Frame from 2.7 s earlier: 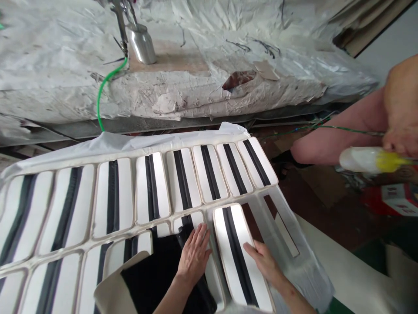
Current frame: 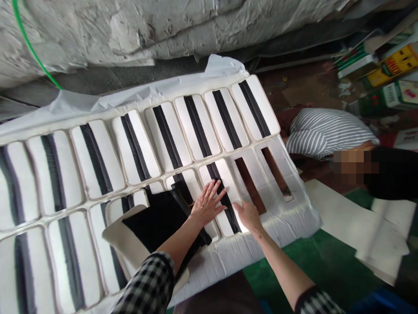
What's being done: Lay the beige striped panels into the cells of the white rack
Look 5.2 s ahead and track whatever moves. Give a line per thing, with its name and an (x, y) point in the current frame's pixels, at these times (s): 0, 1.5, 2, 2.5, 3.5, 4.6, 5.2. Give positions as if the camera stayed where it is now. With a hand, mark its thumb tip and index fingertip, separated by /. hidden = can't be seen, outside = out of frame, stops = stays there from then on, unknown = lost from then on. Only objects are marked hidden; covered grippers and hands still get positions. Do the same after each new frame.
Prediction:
beige panel with black stripe: (149, 237) (147, 246) (217, 219) (295, 188) (266, 187) (264, 186) (272, 178)
left hand: (226, 208)/(226, 189) (65, 212)/(64, 200) (204, 230)/(205, 215) (242, 194)/(243, 177) (244, 181)/(241, 166) (251, 180)/(249, 165) (270, 185)/(271, 169)
right hand: (235, 203)/(238, 209) (153, 306)/(146, 276) unknown

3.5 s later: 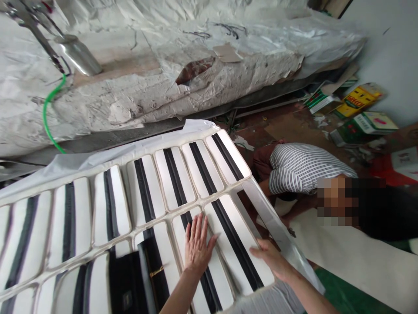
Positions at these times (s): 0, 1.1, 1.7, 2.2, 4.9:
beige panel with black stripe: (236, 242) (236, 241) (239, 231) (241, 232) (238, 242)
left hand: (214, 236)/(207, 218) (222, 233)/(217, 216) (239, 240)/(237, 220) (242, 243)/(247, 227) (240, 235)/(240, 219)
right hand: (249, 248)/(247, 251) (250, 250)/(246, 248) (252, 254)/(258, 234) (255, 284)/(251, 258) unknown

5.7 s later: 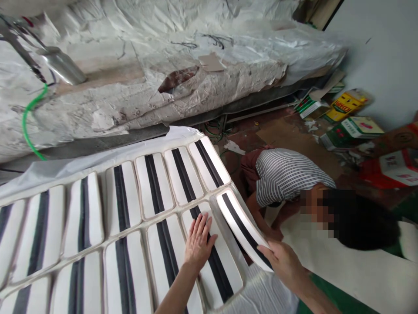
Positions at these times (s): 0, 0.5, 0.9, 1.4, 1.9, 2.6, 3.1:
beige panel with black stripe: (244, 229) (243, 225) (242, 223) (241, 221) (243, 221) (248, 220) (257, 229)
left hand: (213, 234)/(211, 219) (214, 231)/(212, 216) (221, 221)/(220, 205) (227, 223)/(231, 208) (242, 236)/(238, 210) (270, 262)/(265, 232) (276, 281)/(280, 259)

